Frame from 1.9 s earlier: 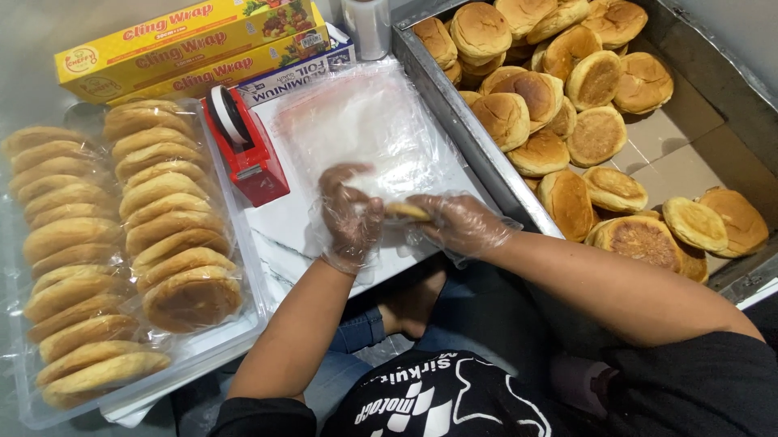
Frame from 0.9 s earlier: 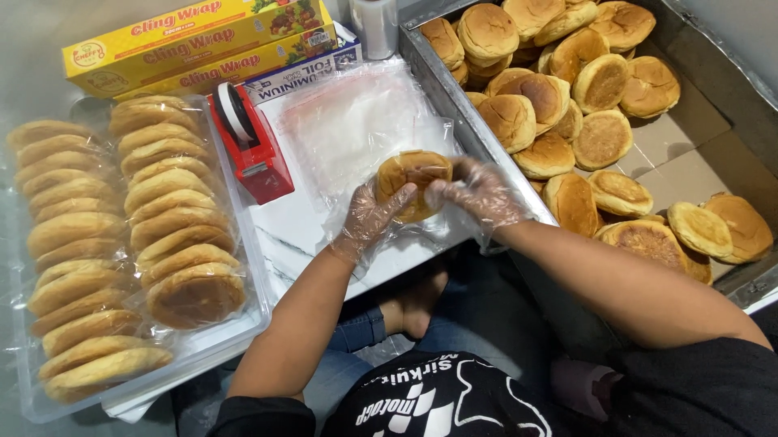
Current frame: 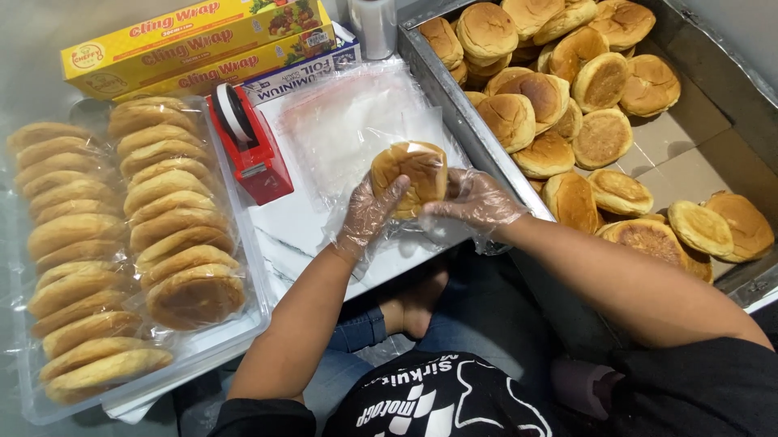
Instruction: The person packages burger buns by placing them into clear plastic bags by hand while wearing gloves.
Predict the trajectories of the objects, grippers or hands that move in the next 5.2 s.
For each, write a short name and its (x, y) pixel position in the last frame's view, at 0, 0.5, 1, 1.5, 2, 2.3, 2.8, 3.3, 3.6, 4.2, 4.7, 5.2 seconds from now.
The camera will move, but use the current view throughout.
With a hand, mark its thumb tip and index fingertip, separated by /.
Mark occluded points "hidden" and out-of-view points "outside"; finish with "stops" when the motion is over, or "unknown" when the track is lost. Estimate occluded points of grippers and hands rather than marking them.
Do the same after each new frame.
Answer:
burger bun in clear bag: (408, 178) (399, 176) (434, 205) (407, 182) (206, 308) (178, 323) (204, 319) (219, 316) (224, 305) (212, 311) (208, 305) (214, 298)
left hand: (396, 177)/(403, 152) (397, 169)/(389, 154) (449, 211)/(441, 193) (407, 179)/(400, 181) (176, 350)/(150, 309) (155, 373)/(157, 311) (164, 337)/(177, 333) (208, 332)/(202, 299) (220, 317)/(202, 288) (260, 322)/(225, 360) (281, 350)/(248, 319) (271, 345)/(229, 324)
right hand: (423, 213)/(422, 181) (429, 189)/(434, 164) (441, 176)/(439, 170) (503, 132)/(470, 139) (491, 133)/(462, 150) (479, 135)/(458, 161) (469, 139)/(452, 166) (464, 140)/(448, 166) (463, 141)/(448, 167) (457, 144)/(446, 170) (458, 152)/(444, 169) (455, 156)/(445, 172)

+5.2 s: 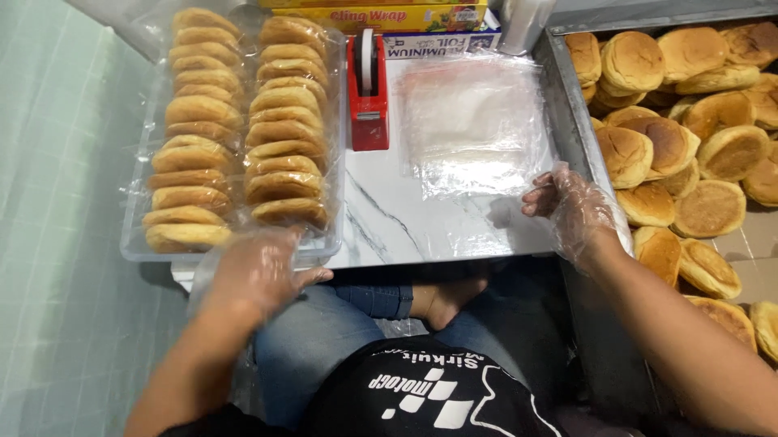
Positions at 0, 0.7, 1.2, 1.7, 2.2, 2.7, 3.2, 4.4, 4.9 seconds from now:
clear plastic bag: hidden (482, 126) (474, 132) (532, 154) (507, 170) (504, 199) (510, 205) (505, 215) (513, 214)
left hand: (327, 273)/(295, 240) (504, 154)/(501, 128) (474, 153)/(469, 150) (507, 162)/(507, 166) (469, 137)/(483, 123) (506, 151)/(508, 135) (520, 161)/(517, 159) (514, 183)/(517, 188) (528, 184)/(532, 184)
right hand: (555, 170)/(537, 182) (580, 164)/(560, 175) (581, 166)/(558, 179) (617, 153)/(564, 154) (562, 175)/(573, 155) (543, 206)/(539, 174) (551, 182)/(557, 168) (528, 203)/(531, 195) (519, 211)/(520, 189)

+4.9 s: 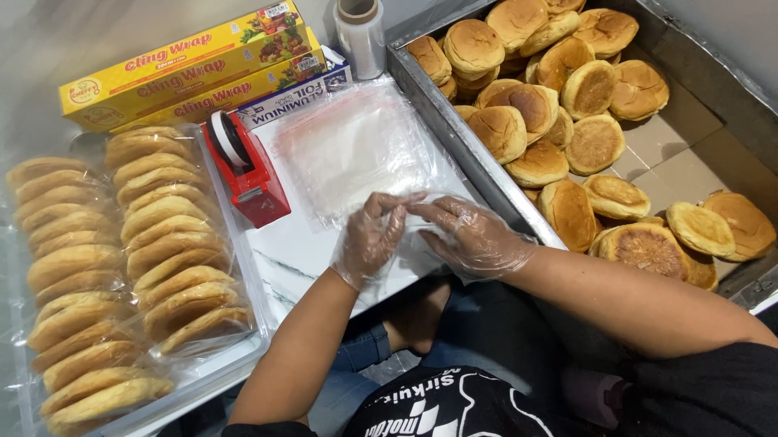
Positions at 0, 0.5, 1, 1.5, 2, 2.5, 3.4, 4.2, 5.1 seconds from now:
burger bun: (566, 214) (566, 214) (566, 214) (566, 214) (566, 214) (568, 213) (574, 199) (455, 217) (420, 175)
clear plastic bag: (411, 237) (399, 236) (412, 229) (411, 217) (426, 222) (428, 222) (426, 222) (406, 211) (380, 190)
left hand: (409, 205)/(415, 201) (401, 215)/(400, 201) (449, 299)/(454, 262) (396, 238)/(386, 214) (415, 209)/(413, 209) (411, 207)/(404, 205) (405, 204)/(401, 201) (399, 196)/(397, 187) (422, 215)/(422, 184)
right hand: (418, 229)/(408, 211) (412, 249)/(402, 228) (408, 259)/(391, 205) (410, 255)/(396, 210) (442, 241)/(435, 222) (576, 205)/(586, 177) (573, 196)/(563, 166) (470, 201)/(455, 181) (448, 193)/(438, 169)

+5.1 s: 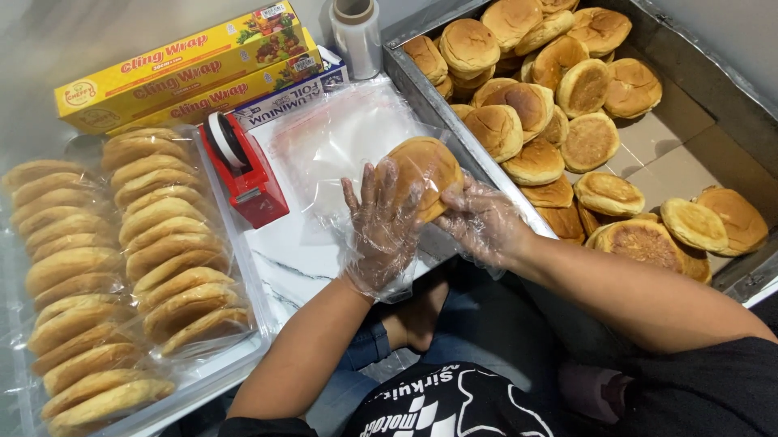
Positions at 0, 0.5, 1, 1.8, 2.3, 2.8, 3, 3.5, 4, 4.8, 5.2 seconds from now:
burger bun: (419, 178) (415, 177) (415, 180) (412, 192) (405, 195) (369, 168) (382, 172) (426, 203) (418, 215) (389, 210) (390, 216)
clear plastic bag: (379, 194) (394, 198) (421, 185) (425, 202) (427, 199) (387, 158) (395, 167) (422, 199) (415, 208) (389, 207) (389, 213)
left hand: (422, 219)/(422, 188) (450, 242)/(465, 206) (372, 209)/(337, 187) (378, 175)/(375, 161) (404, 194)/(390, 180) (355, 160)/(350, 153) (372, 164)/(367, 156) (376, 175)/(365, 157) (366, 178)/(374, 178) (327, 182)/(342, 188) (344, 180)/(351, 191)
right hand: (447, 195)/(437, 172) (444, 202)/(429, 184) (437, 188)/(431, 167) (442, 197)/(427, 175) (450, 176)/(445, 153) (429, 210)/(426, 168) (437, 186)/(430, 160) (454, 167)/(454, 163) (444, 183)/(435, 185) (425, 201)/(425, 184) (419, 215)/(427, 206)

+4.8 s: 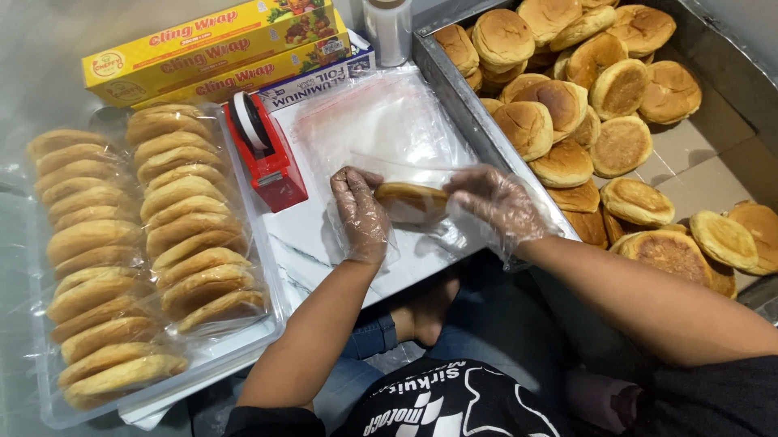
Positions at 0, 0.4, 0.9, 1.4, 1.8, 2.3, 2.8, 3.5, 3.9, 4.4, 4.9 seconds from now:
burger bun: (411, 202) (411, 208) (411, 218) (409, 221) (408, 220) (405, 224) (409, 232) (440, 164) (421, 192) (444, 214) (454, 232)
clear plastic bag: (411, 198) (411, 204) (410, 209) (410, 217) (409, 215) (405, 222) (407, 230) (440, 166) (421, 194) (444, 214) (454, 232)
left hand: (350, 169)/(364, 175) (367, 167)/(373, 179) (354, 172)/(366, 189) (353, 174)/(356, 200) (354, 175)/(352, 204) (365, 182)/(362, 210) (379, 186)/(362, 197) (406, 190)/(346, 145) (428, 199)/(421, 176) (457, 216)/(446, 203) (464, 234)/(454, 222)
right hand: (449, 194)/(450, 177) (441, 208)/(450, 200) (453, 203)/(460, 215) (446, 217)/(448, 224) (453, 206)/(455, 211) (414, 265)/(404, 237) (423, 249)/(416, 213) (455, 190)/(456, 161) (437, 219)/(433, 201) (457, 181)/(457, 168) (483, 163)/(483, 162)

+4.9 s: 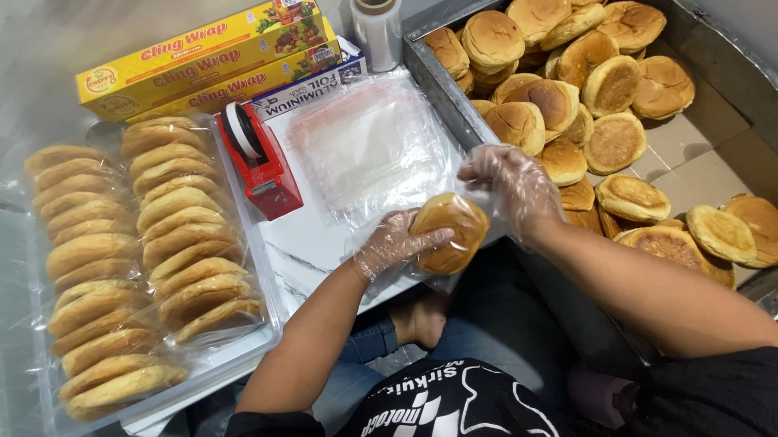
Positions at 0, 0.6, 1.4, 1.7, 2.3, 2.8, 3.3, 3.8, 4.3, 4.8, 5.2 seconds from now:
burger bun: (449, 233) (449, 248) (415, 182) (420, 185) (422, 187) (431, 205) (445, 221) (444, 226) (421, 199) (384, 270) (169, 375)
clear plastic bag: (449, 233) (452, 246) (420, 187) (421, 187) (423, 189) (433, 207) (445, 223) (444, 229) (423, 204) (385, 272) (172, 374)
left hand: (458, 235)/(449, 223) (460, 254)/(459, 236) (427, 176)/(419, 171) (415, 178)/(411, 169) (421, 183)/(418, 166) (441, 196)/(431, 181) (458, 222)/(442, 202) (457, 227)/(442, 208) (428, 181)/(415, 169) (399, 284)/(367, 241) (157, 420)/(154, 361)
right hand: (475, 163)/(476, 162) (469, 168)/(470, 176) (449, 185)/(454, 166) (428, 230)/(438, 229) (431, 233)/(433, 199) (442, 204)/(448, 184) (459, 150)/(460, 153) (448, 191)/(441, 182) (504, 144)/(471, 144) (495, 145)/(465, 153) (479, 159)/(464, 168)

